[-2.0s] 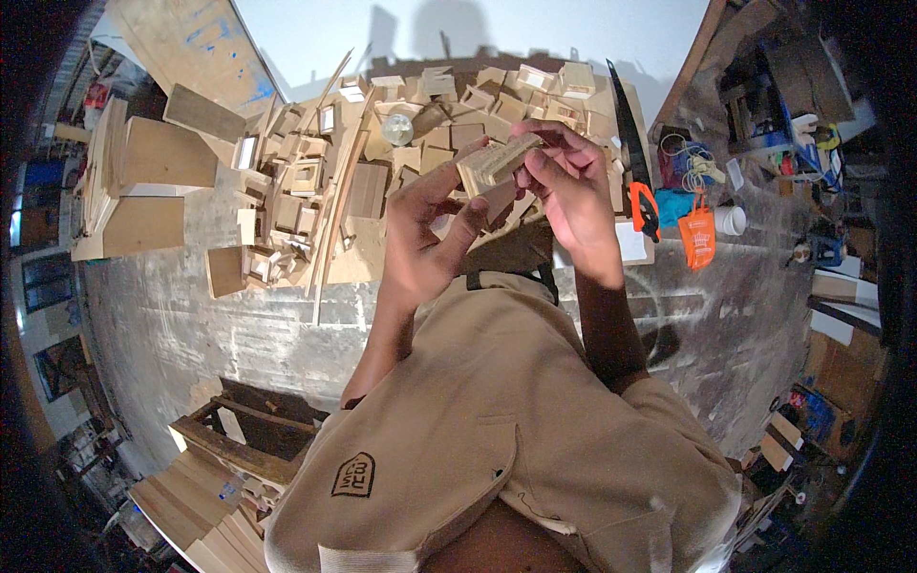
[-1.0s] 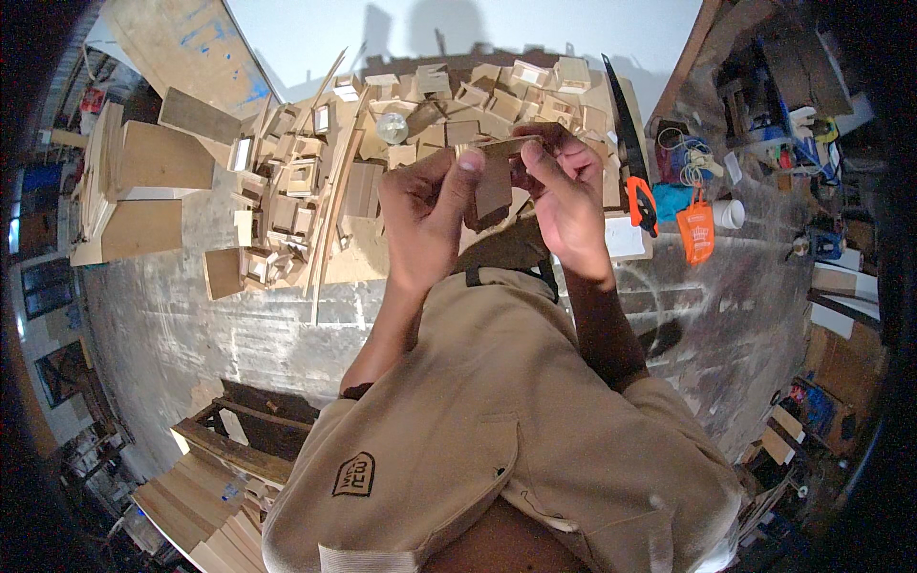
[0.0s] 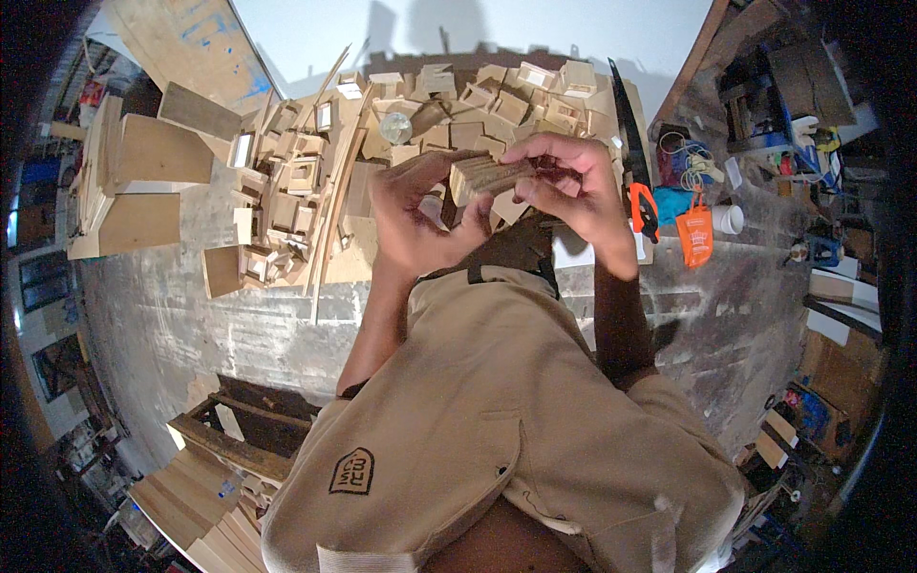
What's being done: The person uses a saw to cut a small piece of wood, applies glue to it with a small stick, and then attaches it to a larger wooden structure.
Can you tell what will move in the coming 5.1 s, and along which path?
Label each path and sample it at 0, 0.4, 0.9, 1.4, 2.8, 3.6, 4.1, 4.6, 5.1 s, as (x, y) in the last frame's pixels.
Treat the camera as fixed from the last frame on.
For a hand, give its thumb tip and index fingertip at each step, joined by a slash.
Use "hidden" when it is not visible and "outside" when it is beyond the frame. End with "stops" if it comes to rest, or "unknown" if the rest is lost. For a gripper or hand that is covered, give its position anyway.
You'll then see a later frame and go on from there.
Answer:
hand saw with orange handle: (635, 158) (635, 158) (635, 158) (635, 158) (635, 158) (635, 158) (630, 162) (688, 160) (654, 160)
small wooden box structure with white panel: (480, 191) (471, 206) (468, 208) (467, 219) (391, 249) stops
small flat wood strip: (502, 175) (487, 196) (480, 198) (475, 213) (425, 232) (557, 224) (589, 223) (653, 168) (637, 160)
left hand: (484, 194)/(470, 157) (474, 216)/(458, 163) (465, 223)/(447, 169) (463, 239)/(448, 188) (374, 227)/(379, 219) (531, 234)/(530, 240) (582, 217)/(580, 225) (655, 167)/(647, 168) (636, 157)/(633, 151)
right hand: (515, 189)/(505, 160) (499, 203)/(492, 177) (490, 202)/(485, 178) (484, 222)/(476, 193) (442, 245)/(436, 221) (609, 227)/(614, 207) (633, 232)/(633, 218) (692, 206)/(691, 211) (650, 163)/(651, 164)

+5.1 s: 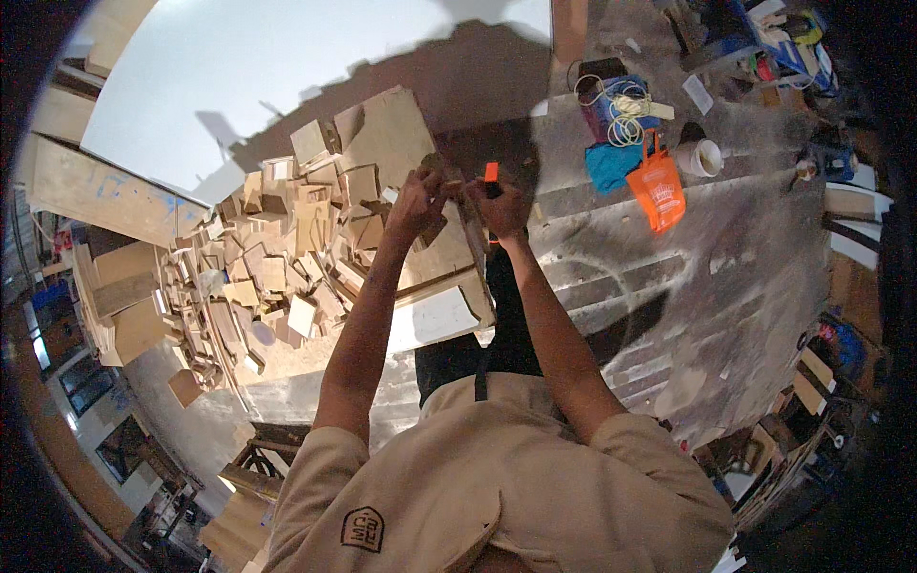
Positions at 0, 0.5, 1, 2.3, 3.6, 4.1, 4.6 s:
hand saw with orange handle: (490, 169) (471, 168) (475, 174) (477, 172) (444, 198) (437, 190) (438, 191)
right hand: (471, 186)/(480, 182) (452, 184)/(460, 187) (453, 186)/(461, 189) (456, 185)/(468, 182) (443, 230)/(457, 233) (437, 218)/(450, 233) (433, 216)/(451, 232)

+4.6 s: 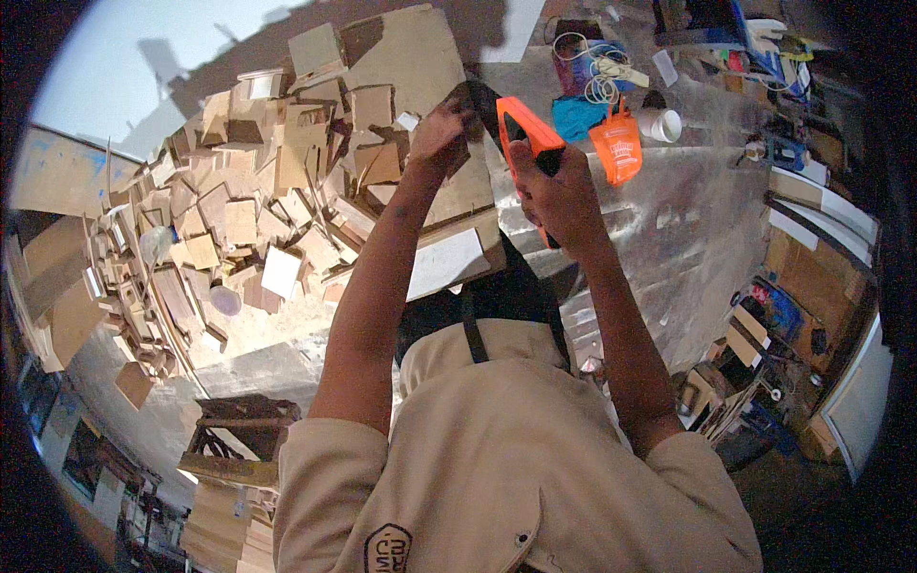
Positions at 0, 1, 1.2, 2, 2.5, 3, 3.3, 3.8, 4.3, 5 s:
hand saw with orange handle: (506, 120) (508, 131) (509, 126) (512, 133) (517, 142) (528, 154) (539, 157) (516, 131) (522, 145) (520, 143)
right hand: (507, 146)/(515, 167) (512, 157)/(521, 174) (513, 160)/(523, 172) (518, 171)/(523, 182) (518, 180)/(526, 186) (536, 198)/(540, 211) (545, 200)/(553, 221) (515, 173)/(521, 181) (520, 187)/(527, 190) (515, 184)/(524, 192)

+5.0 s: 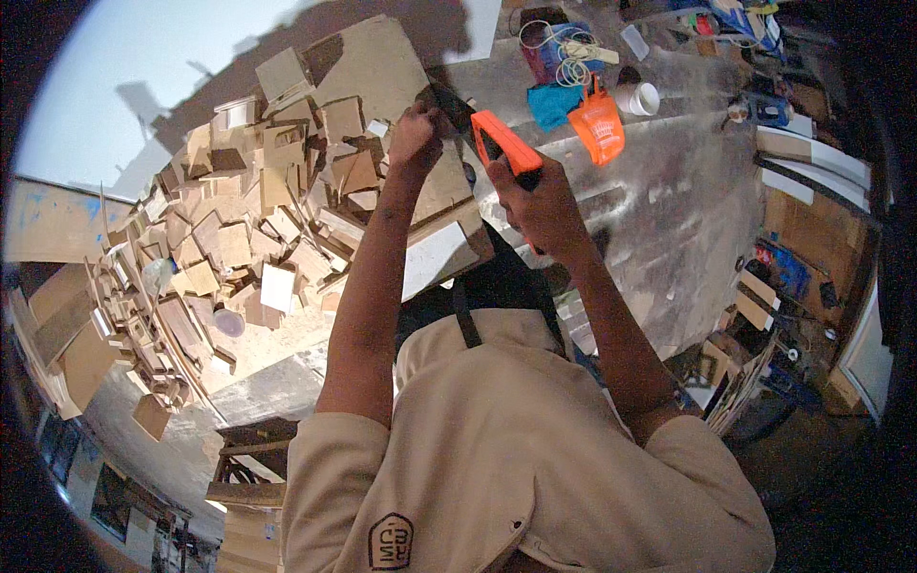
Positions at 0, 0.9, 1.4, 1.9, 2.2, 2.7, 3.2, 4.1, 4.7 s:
hand saw with orange handle: (481, 130) (470, 125) (481, 130) (478, 131) (471, 129) (487, 149) (479, 169) (452, 133) (428, 120)
small flat wood strip: (443, 123) (441, 122) (441, 121) (441, 119) (440, 119) (441, 122) (436, 121) (374, 231) (257, 380)
left hand: (432, 134)/(439, 119) (439, 122)/(447, 110) (431, 129)/(443, 115) (437, 126)/(443, 111) (435, 127)/(443, 112) (433, 130)/(442, 106) (435, 127)/(447, 109) (358, 237)/(368, 210) (252, 374)/(239, 363)
right hand: (481, 169)/(493, 177) (476, 163)/(487, 168) (483, 166)/(496, 178) (484, 175)/(492, 178) (475, 174)/(488, 179) (493, 197)/(504, 202) (484, 189)/(491, 202) (483, 222)/(483, 204) (467, 209)/(455, 185)

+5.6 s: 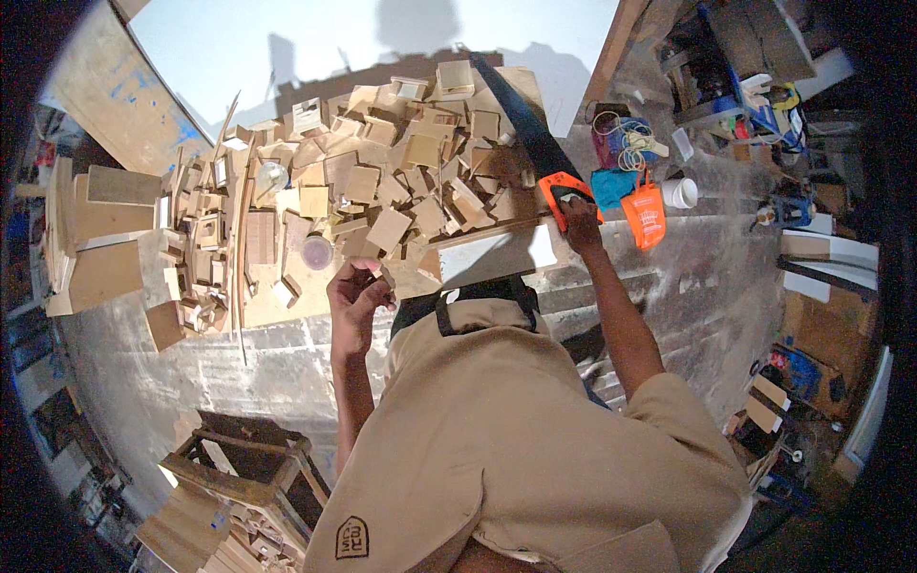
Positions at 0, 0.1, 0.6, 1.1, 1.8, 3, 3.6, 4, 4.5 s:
small wooden box structure with white panel: (287, 291) (287, 291) (287, 291) (287, 291) (287, 291) (287, 291) (282, 293) (231, 313) (226, 310)
small flat wood strip: (387, 281) (396, 280) (439, 269) (411, 256) (353, 278) (330, 303) (296, 290) (246, 301) (250, 300)
left hand: (381, 285)/(378, 266) (392, 284)/(388, 266) (437, 271)/(432, 255) (404, 258)/(403, 239) (345, 279)/(345, 263) (321, 316)/(316, 302) (294, 303)/(277, 280) (235, 345)/(220, 286) (249, 324)/(219, 285)
right hand: (561, 219)/(559, 201) (561, 219)/(563, 203) (532, 229)/(534, 207) (530, 196)/(522, 171) (236, 559)/(280, 571) (338, 318)/(329, 293) (301, 305)/(296, 280) (255, 316)/(236, 285) (261, 319)/(239, 283)

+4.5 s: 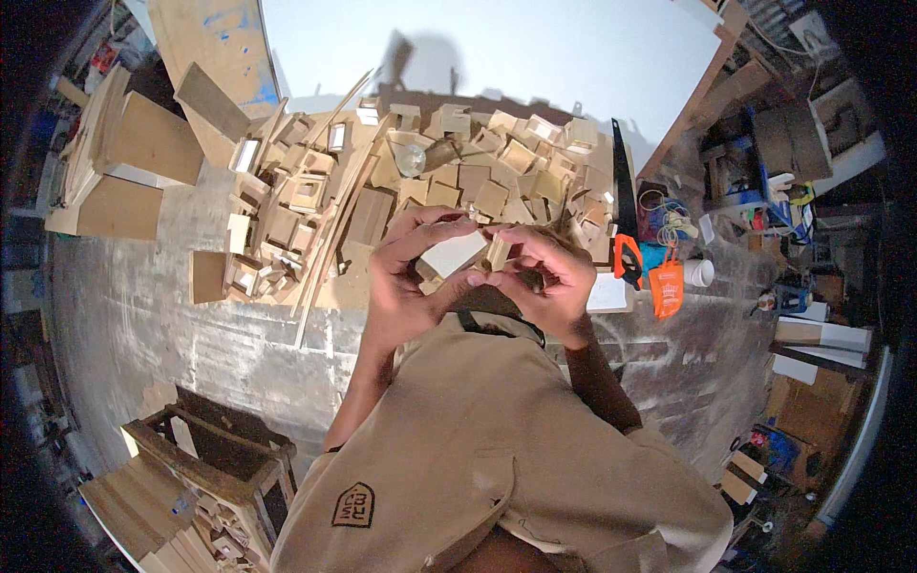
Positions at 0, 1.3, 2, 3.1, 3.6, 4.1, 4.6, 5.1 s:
small wooden box structure with white panel: (453, 256) (432, 221) (450, 279) (424, 274) (393, 285) (383, 290) hidden hidden
small flat wood strip: (497, 254) (484, 231) (502, 283) (465, 280) (459, 272) (446, 283) (426, 265) (434, 256)
left hand: (482, 278)/(473, 226) (447, 255)/(425, 191) (469, 311)/(441, 249) (431, 302)/(417, 250) (401, 299)/(390, 274) (392, 288)/(383, 268) (430, 279)/(424, 259) (428, 268)/(427, 254)
right hand: (493, 277)/(500, 231) (477, 255)/(486, 201) (495, 312)/(503, 248) (462, 305)/(463, 261) (461, 283)/(461, 260) (458, 273)/(450, 274) (442, 258)/(437, 266) (441, 252)/(446, 251)

